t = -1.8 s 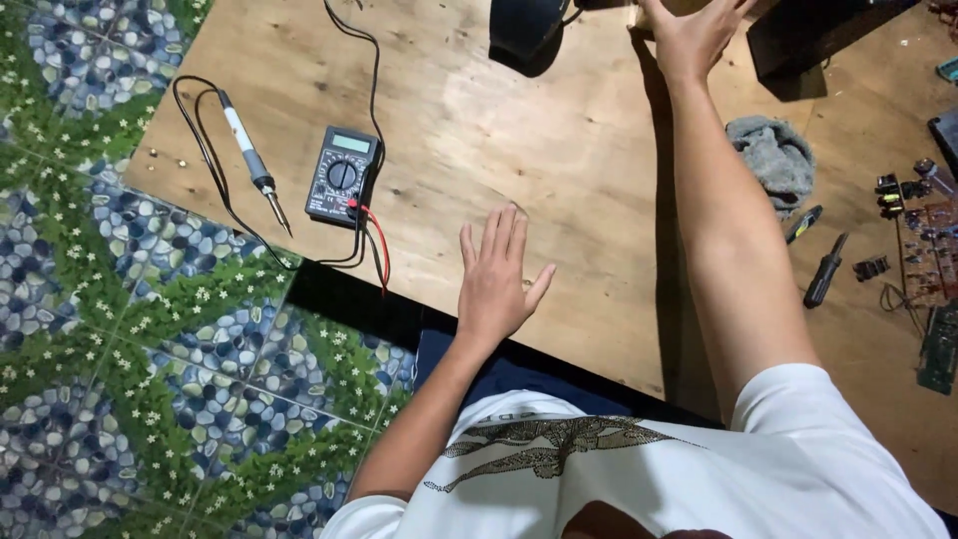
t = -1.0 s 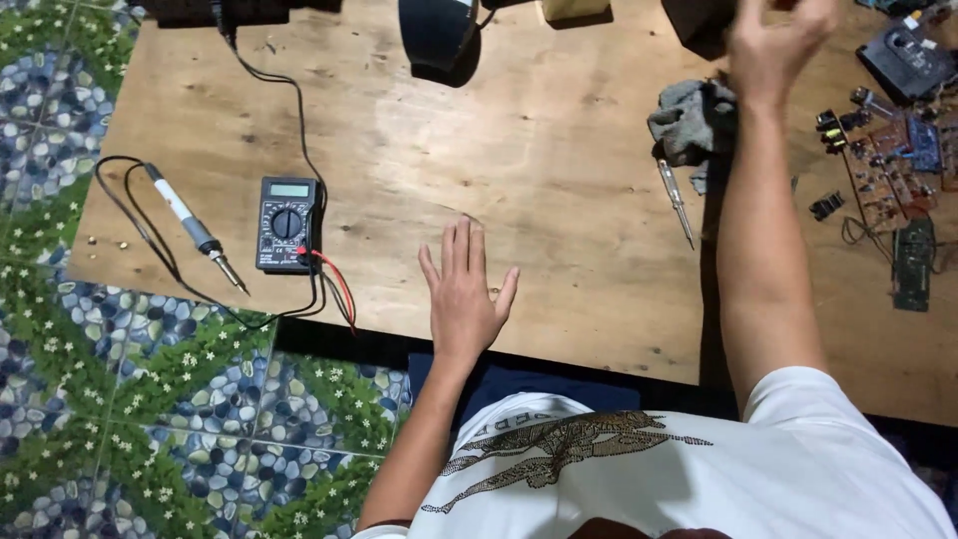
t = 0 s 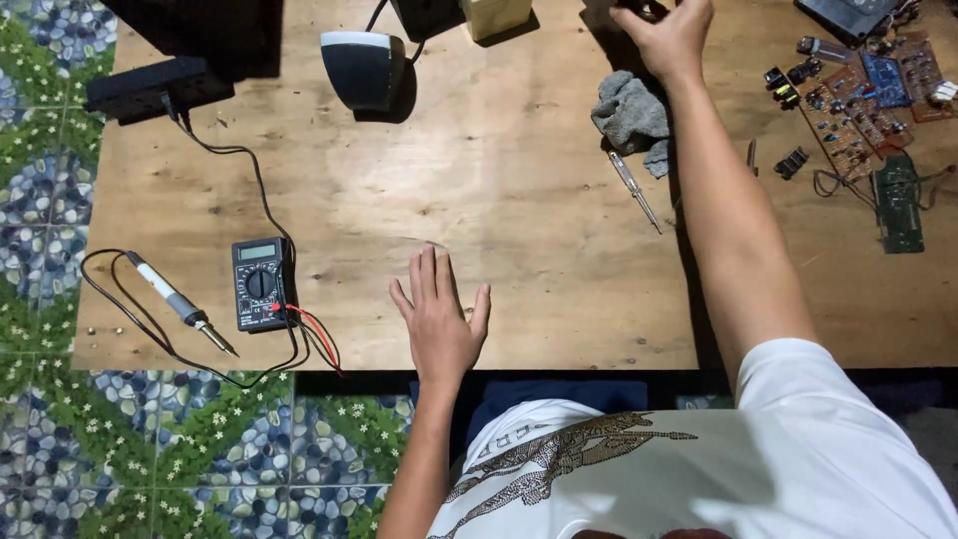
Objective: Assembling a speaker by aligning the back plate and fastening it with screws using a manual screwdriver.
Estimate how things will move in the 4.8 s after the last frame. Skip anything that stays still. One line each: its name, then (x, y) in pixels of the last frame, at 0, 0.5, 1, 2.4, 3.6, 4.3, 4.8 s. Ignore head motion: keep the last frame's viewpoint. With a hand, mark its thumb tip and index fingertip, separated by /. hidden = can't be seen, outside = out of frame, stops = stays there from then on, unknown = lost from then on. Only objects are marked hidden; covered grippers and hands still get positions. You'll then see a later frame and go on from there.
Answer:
black speaker box: (635, 9) (576, 163) (521, 264) (538, 268) (532, 273) stops
clear-handled tester screwdriver: (635, 189) (635, 189) (635, 189) (627, 174) (586, 183) (559, 194) (560, 190)
left hand: (486, 289)/(442, 254) (518, 300)/(413, 243) (581, 327)/(489, 232) (567, 333)/(497, 219) (572, 329)/(515, 217) (569, 329)/(504, 214) (574, 330)/(504, 214)
right hand: (618, 7)/outside (611, 203)/(598, 125) (555, 259)/(562, 182) (627, 176)/(627, 143) (599, 177)/(610, 154) (549, 201)/(553, 178) (549, 194)/(551, 172)

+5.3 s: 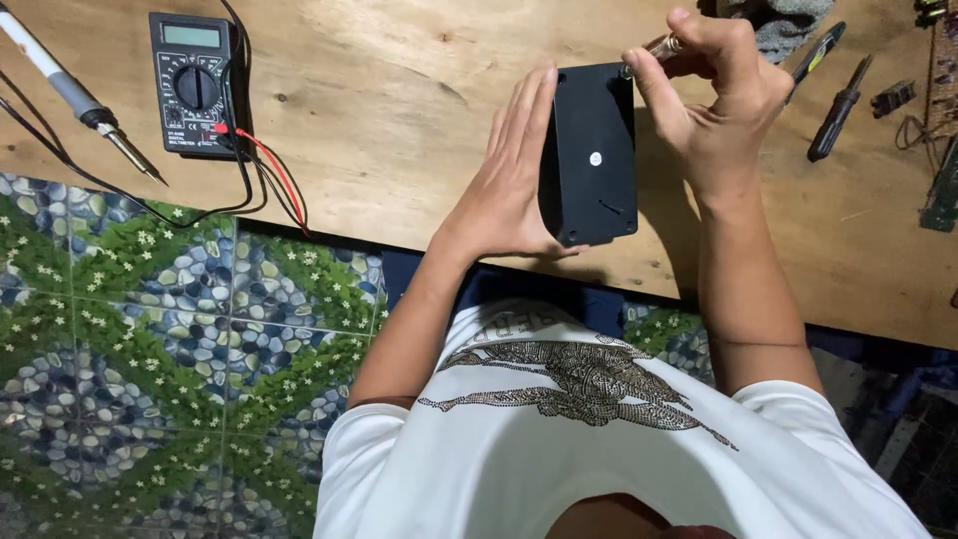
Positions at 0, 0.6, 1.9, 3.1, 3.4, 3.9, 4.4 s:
clear-handled tester screwdriver: (656, 52) (646, 61) (659, 67) (655, 62) (646, 64) (639, 72) (639, 70)
left hand: (587, 244)/(550, 80) (581, 245)/(547, 79) (601, 256)/(564, 96) (589, 270)/(561, 98) (598, 266)/(564, 100) (584, 265)/(560, 98) (584, 254)/(558, 96)
right hand: (633, 48)/(677, 20) (634, 62)/(640, 12) (640, 59)/(662, 22) (627, 62)/(636, 32) (616, 58)/(652, 52) (625, 67)/(654, 57) (636, 70)/(637, 48)

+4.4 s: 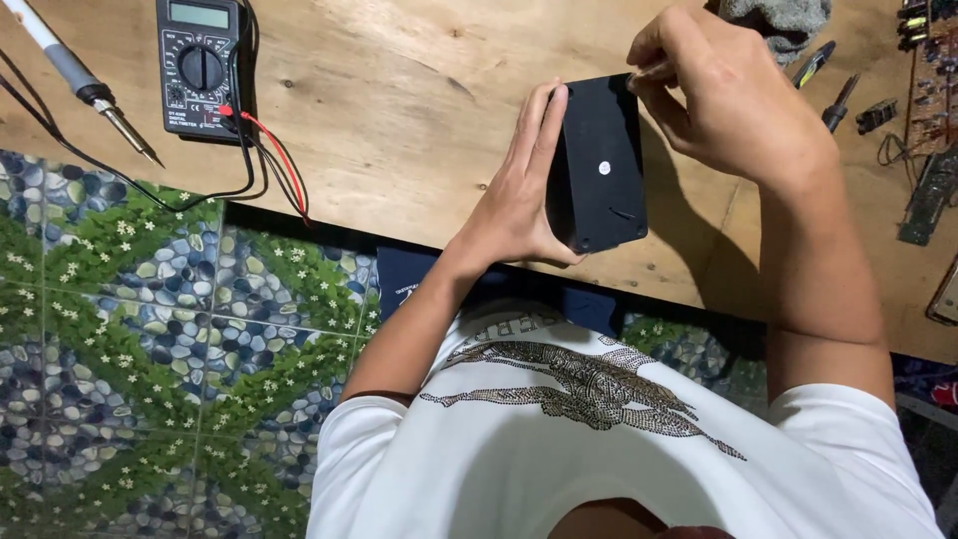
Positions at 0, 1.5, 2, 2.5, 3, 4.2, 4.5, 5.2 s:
clear-handled tester screwdriver: (648, 70) (658, 64) (667, 62) (598, 56) (587, 54) (592, 71) (590, 72) (585, 76)
right hand: (644, 71)/(648, 49) (652, 73)/(659, 50) (655, 46)/(686, 35) (577, 51)/(594, 45) (559, 56)/(582, 53) (571, 74)/(590, 60) (567, 65)/(596, 56) (578, 75)/(591, 60)

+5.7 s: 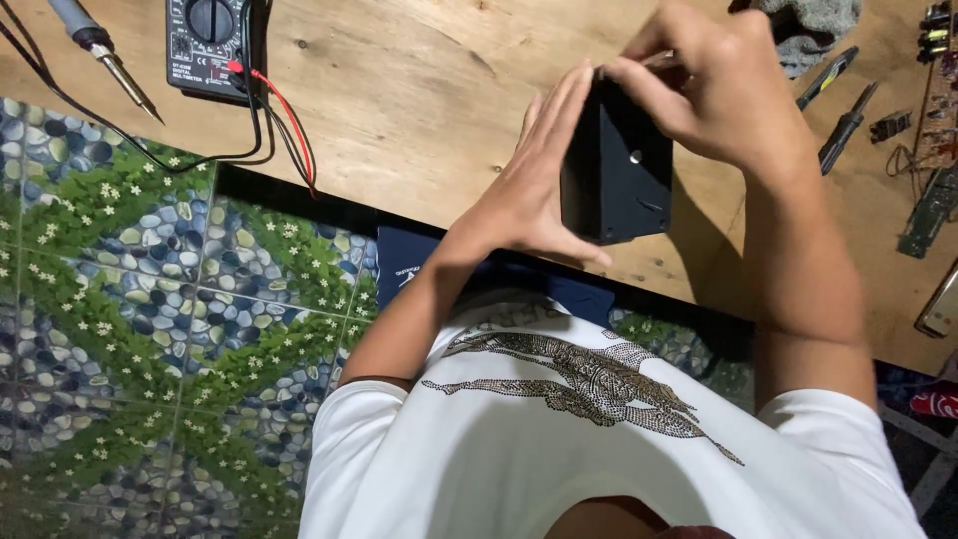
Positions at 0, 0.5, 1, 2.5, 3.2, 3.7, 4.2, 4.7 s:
black speaker box: (620, 159) (606, 123) (607, 125) (596, 124) (598, 119) (600, 123) (602, 122) (601, 131)
clear-handled tester screwdriver: (653, 64) (692, 157) (656, 219) (619, 207) (623, 202) (637, 211) (634, 210) (630, 219)
left hand: (610, 254)/(582, 80) (519, 91)/(569, 61) (583, 146)/(596, 44) (580, 128)/(626, 54) (573, 110)/(611, 43) (575, 117)/(614, 45) (575, 117)/(614, 46) (578, 127)/(616, 54)
right hand: (614, 61)/(641, 55) (679, 146)/(703, 153) (640, 217)/(665, 209) (604, 212)/(619, 209) (605, 203)/(630, 202) (618, 202)/(632, 203) (610, 203)/(633, 204) (613, 224)/(642, 189)

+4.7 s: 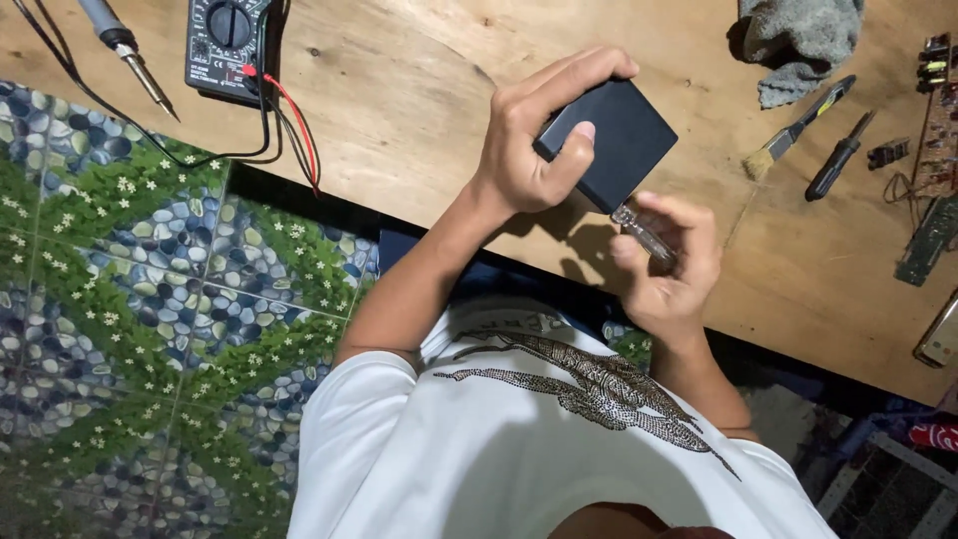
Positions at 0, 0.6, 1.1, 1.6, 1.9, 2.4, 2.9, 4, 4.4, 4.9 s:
black speaker box: (609, 142) (617, 142) (535, 102) (585, 109) (587, 115) (583, 140) (586, 175) (589, 180) stops
clear-handled tester screwdriver: (635, 229) (647, 229) (596, 213) (594, 208) (654, 201) (694, 168) (674, 147) (705, 131) (680, 122) hidden
left hand: (587, 136)/(626, 68) (597, 136)/(631, 67) (454, 24)/(473, 31) (488, 42)/(503, 25) (515, 113)/(579, 30) (543, 158)/(539, 69) (577, 211)/(555, 107) (583, 213)/(571, 133) stops
right hand: (618, 233)/(647, 200) (634, 225)/(650, 208) (602, 227)/(611, 205) (599, 217)/(605, 201) (651, 212)/(657, 195) (694, 184)/(700, 171) (670, 163)/(678, 147) (679, 116)/(700, 116) (673, 100)/(690, 84) (655, 80)/(685, 109)

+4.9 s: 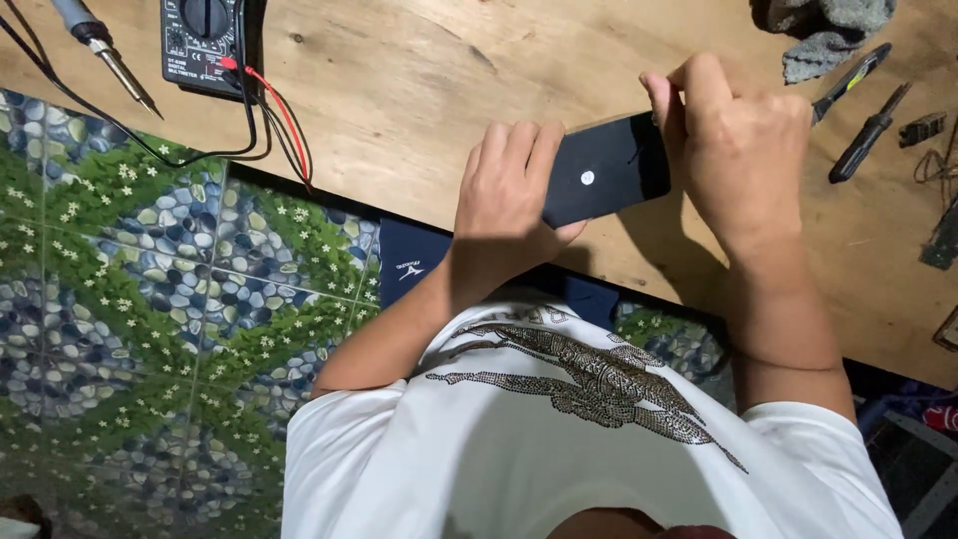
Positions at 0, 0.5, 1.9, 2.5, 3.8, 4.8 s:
right hand: (658, 64)/(691, 95) (648, 77)/(685, 107) (678, 120)/(685, 102) (671, 121)/(680, 110) (660, 142)/(663, 92) (686, 122)/(687, 90)

